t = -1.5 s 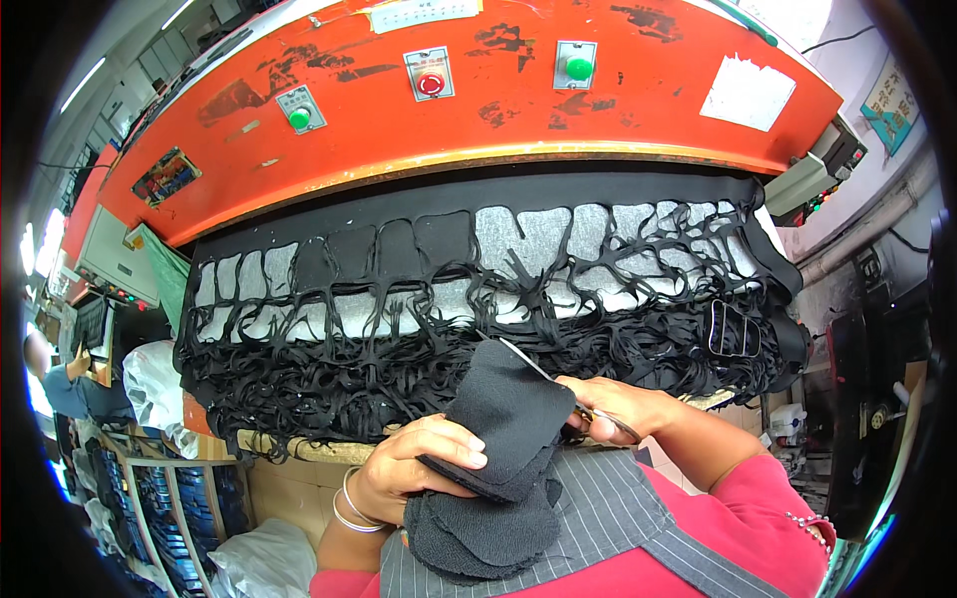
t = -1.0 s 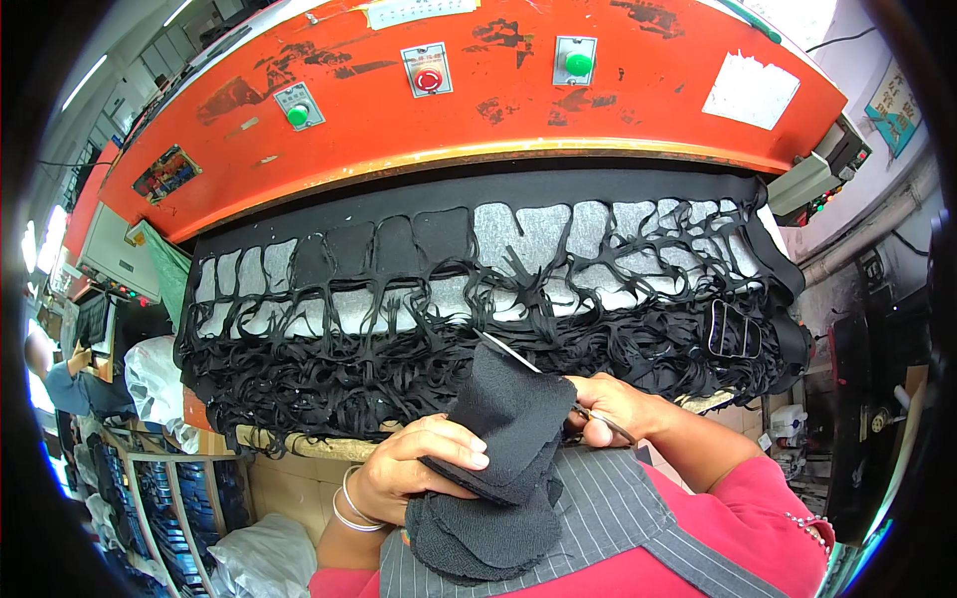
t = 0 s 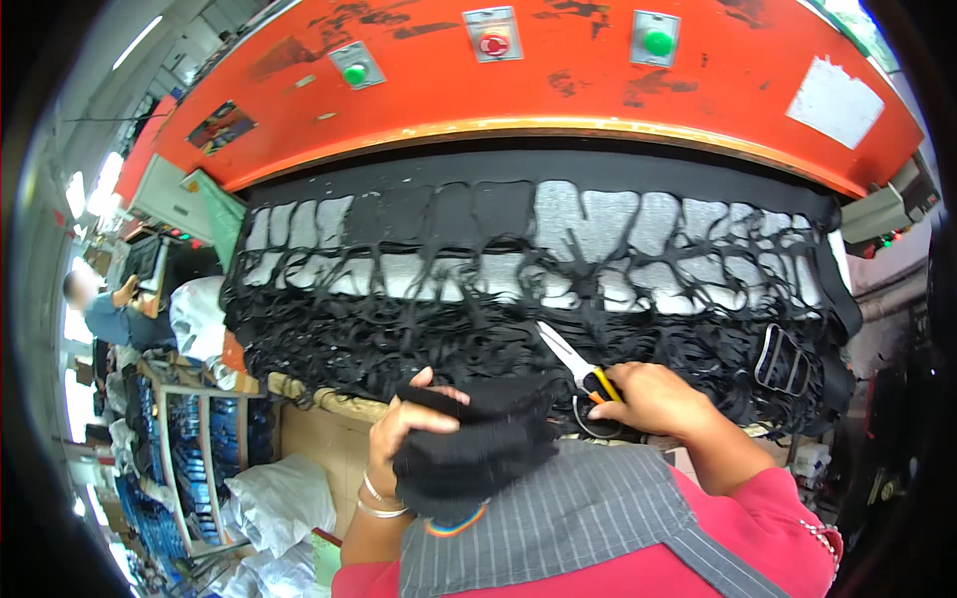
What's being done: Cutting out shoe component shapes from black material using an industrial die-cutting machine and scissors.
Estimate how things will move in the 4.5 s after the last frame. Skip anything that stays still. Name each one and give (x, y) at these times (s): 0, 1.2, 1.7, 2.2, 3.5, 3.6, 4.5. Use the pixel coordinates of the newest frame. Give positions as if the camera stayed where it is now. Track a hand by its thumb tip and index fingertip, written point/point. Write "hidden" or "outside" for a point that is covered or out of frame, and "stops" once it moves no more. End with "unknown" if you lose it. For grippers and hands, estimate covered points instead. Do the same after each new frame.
yellow-handled scissors: (589, 380) (627, 375) stops
stack of black cut fabric pieces: (473, 446) (382, 364) (374, 365) (385, 346) (391, 288) (359, 310) (364, 282)
left hand: (459, 435)/(448, 426) (341, 327)/(406, 319) (321, 345)/(386, 331) (388, 384)/(347, 305) (362, 297)/(373, 270) (333, 322)/(341, 292) (350, 298)/(378, 227)
right hand: (595, 411)/(613, 387) (353, 313)/(380, 240) (396, 275)/(413, 260) (484, 191)/(511, 194) (509, 194)/(519, 193) (505, 178)/(527, 159) (426, 208)/(429, 191)

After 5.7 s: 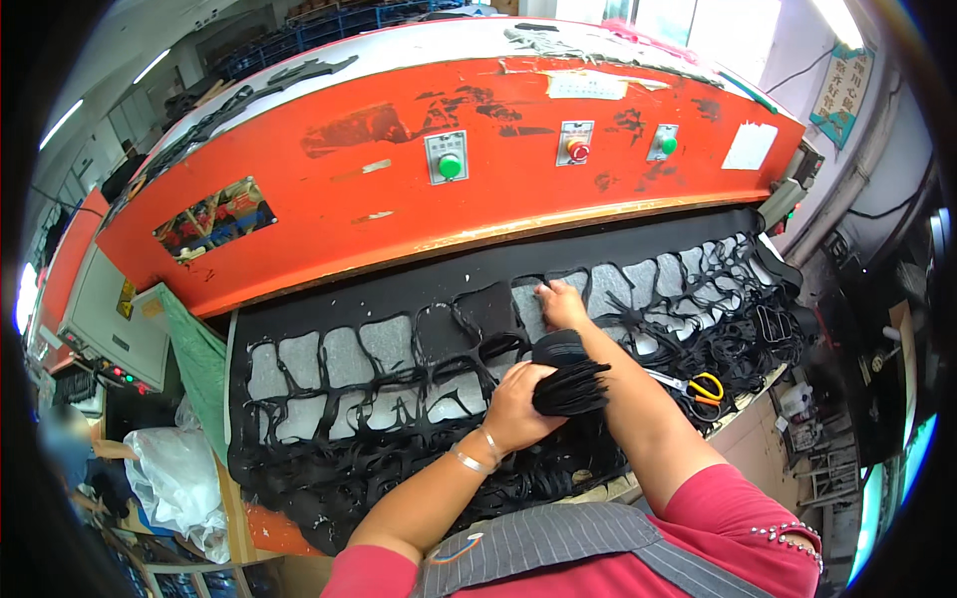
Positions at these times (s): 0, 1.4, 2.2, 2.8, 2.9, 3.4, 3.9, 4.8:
yellow-handled scissors: (688, 389) (692, 396) (566, 373) (633, 383) stops
stack of black cut fabric pieces: (565, 377) (557, 414) (558, 429) (499, 469) (475, 452) (456, 407) (523, 356) (497, 377)
black cut fabric piece: (486, 311) (486, 311) (486, 311) (486, 311) (486, 311) (486, 319) (484, 326) (480, 342)
left hand: (566, 413)/(558, 374) (533, 443)/(553, 415) (526, 454)/(552, 426) (477, 484)/(474, 445) (448, 468)/(442, 404) (420, 407)/(434, 372) (497, 350)/(511, 321) (459, 389)/(484, 357)
right hand: (539, 287)/(541, 295) (709, 415)/(712, 396) (566, 382)/(594, 395) (572, 376)/(574, 346) (532, 323)/(545, 303) (496, 313)/(491, 310) (516, 301)/(504, 298) (517, 300)/(511, 302)

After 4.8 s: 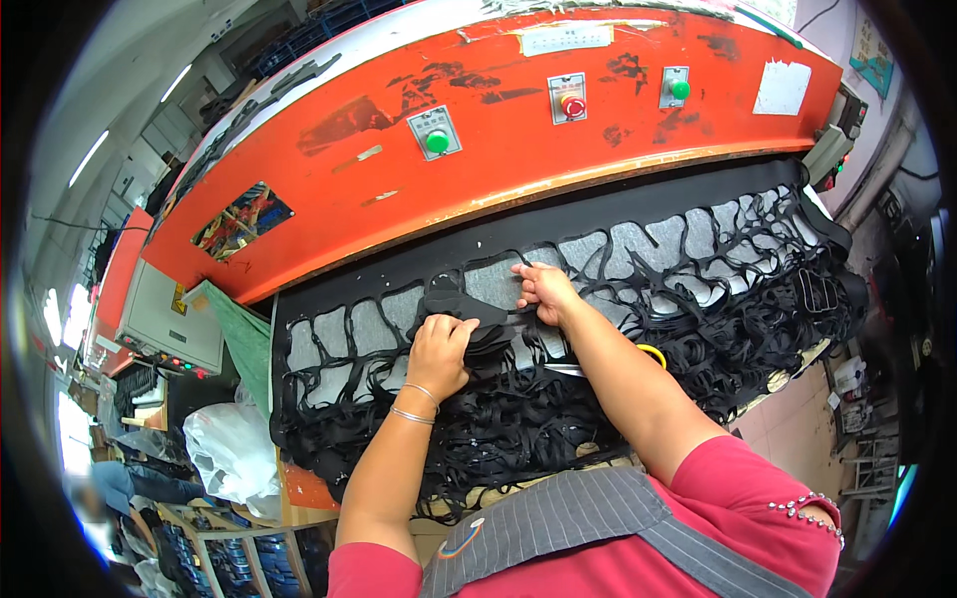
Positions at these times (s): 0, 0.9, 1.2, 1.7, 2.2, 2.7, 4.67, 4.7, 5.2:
yellow-handled scissors: (643, 357) (643, 357) (643, 357) (643, 357) (643, 357) (643, 357) (486, 237) (481, 238) (495, 244)
stack of black cut fabric pieces: (481, 344) (462, 332) (451, 315) (431, 487) (441, 433) (444, 418) stops
black cut fabric piece: (481, 309) (460, 293) (487, 267) (495, 263) (498, 270) hidden hidden hidden hidden
black cut fabric piece: (443, 289) (443, 289) (443, 289) (443, 289) (443, 289) hidden (438, 265) (439, 266) (448, 299)
left hand: (455, 355)/(474, 325) (448, 353)/(463, 306) (441, 350)/(438, 310) (392, 474)/(446, 454) (456, 442)/(451, 399) (474, 292)/(474, 283) (464, 243)/(463, 250) (463, 242)/(462, 250) (446, 257)/(457, 274)
right hand: (520, 267)/(514, 269) (493, 300)/(486, 288) (500, 273)/(496, 274) (507, 279)/(501, 277) (503, 281)/(499, 281) (536, 321)/(530, 310) (465, 255)/(497, 244) (459, 259)/(490, 247) (470, 265)/(493, 263)

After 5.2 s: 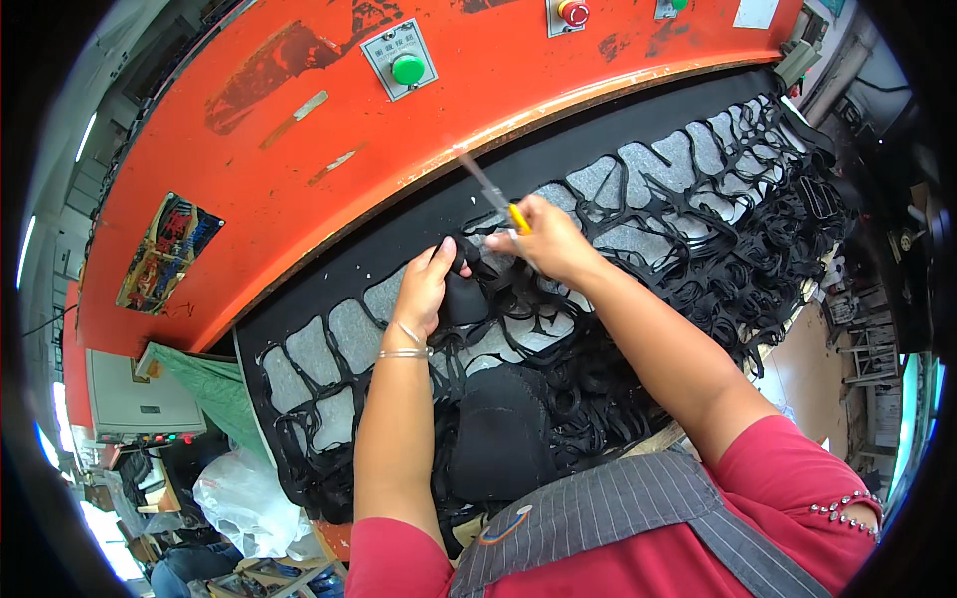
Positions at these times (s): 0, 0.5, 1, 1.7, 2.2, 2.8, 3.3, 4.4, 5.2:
yellow-handled scissors: (505, 206) (516, 320) (481, 298) (485, 299) (497, 285) (490, 288) (522, 285) (585, 345) (659, 365)
black cut fabric piece: (465, 292) (466, 292) (462, 292) (463, 294) (462, 300) (464, 302) (450, 286) (405, 320) hidden
left hand: (452, 239)/(469, 257) (444, 243)/(466, 264) (447, 243)/(466, 261) (448, 247)/(467, 261) (452, 254)/(467, 257) (457, 258)/(469, 260) (407, 247)/(420, 247) (370, 283)/(380, 266) (466, 286)/(432, 241)
right hand: (491, 243)/(517, 232) (515, 306)/(523, 363) (470, 297)/(492, 344) (478, 303)/(501, 338) (487, 291)/(533, 319) (471, 296)/(525, 319) (509, 292)/(561, 326) (577, 374)/(613, 353) (660, 393)/(683, 362)

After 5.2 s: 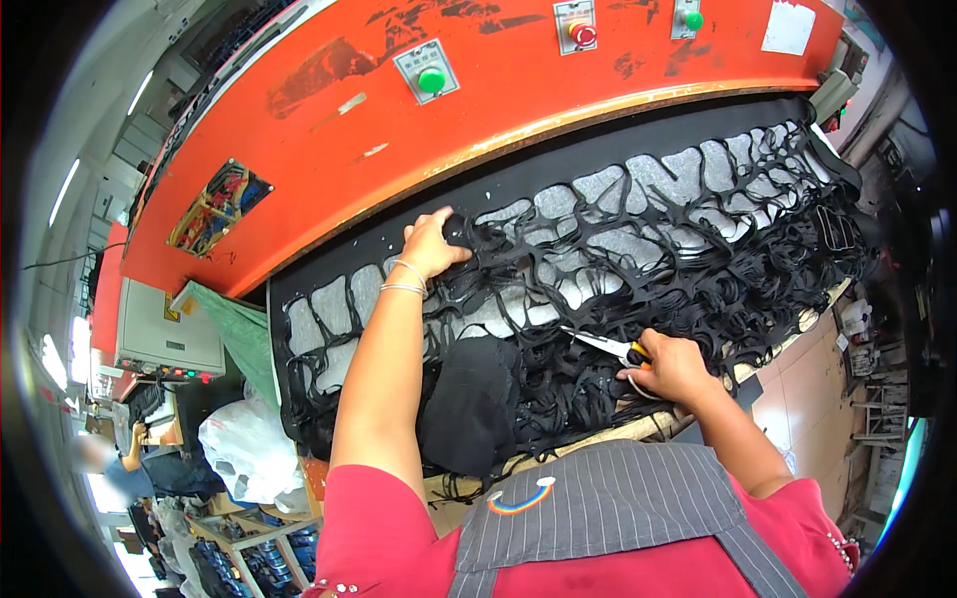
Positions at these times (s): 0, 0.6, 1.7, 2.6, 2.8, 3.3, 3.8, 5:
yellow-handled scissors: (625, 351) (636, 337) (521, 259) (399, 289) (467, 299) (685, 354) stops
black cut fabric piece: hidden hidden (354, 230) (343, 259) (307, 273) (583, 455) (603, 462) hidden
left hand: (466, 255)/(445, 215) (457, 289)/(439, 284) (320, 241)/(329, 232) (340, 301)/(351, 278) (292, 304)/(298, 284) (596, 428)/(570, 409) (594, 469)/(606, 433) (470, 379)/(466, 375)
right hand: (621, 377)/(649, 353) (628, 363)/(651, 338) (516, 270)/(534, 295) (402, 251)/(396, 313) (453, 299)/(487, 340) (621, 468)/(598, 331) (608, 466)/(609, 379) (494, 418)/(490, 396)

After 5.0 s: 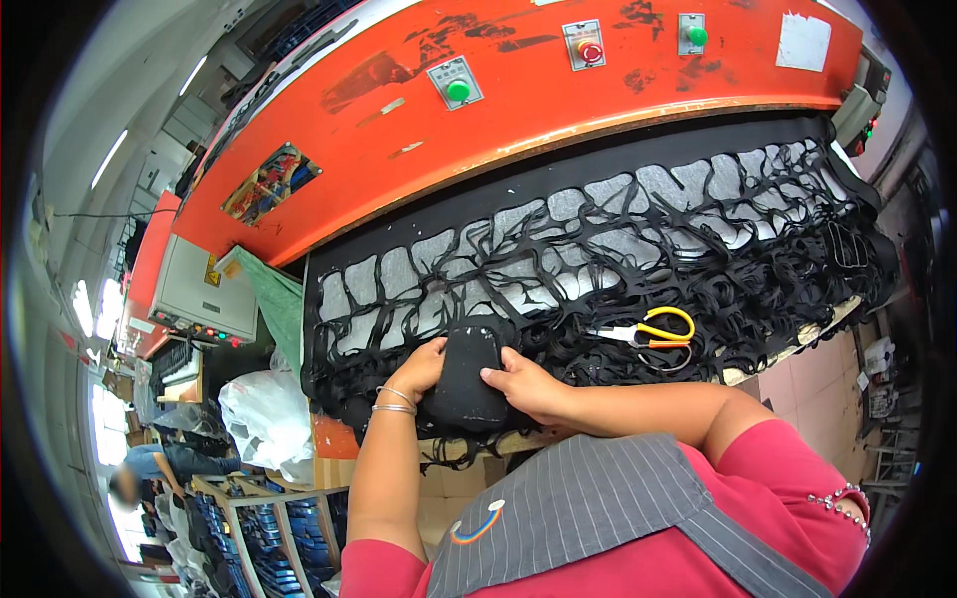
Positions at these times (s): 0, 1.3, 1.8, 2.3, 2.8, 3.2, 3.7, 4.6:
stack of black cut fabric pieces: (470, 381) (466, 401) (432, 414) (529, 521) (594, 559) outside outside outside
left hand: (464, 344)/(464, 344) (489, 443)/(416, 377) (381, 413)/(417, 378) (495, 480)/(507, 443) (567, 578)/(548, 559) outside outside outside
right hand: (476, 374)/(479, 360) (493, 452)/(473, 349) (388, 395)/(373, 324) (470, 491)/(452, 499) (559, 568)/(540, 533) outside outside outside

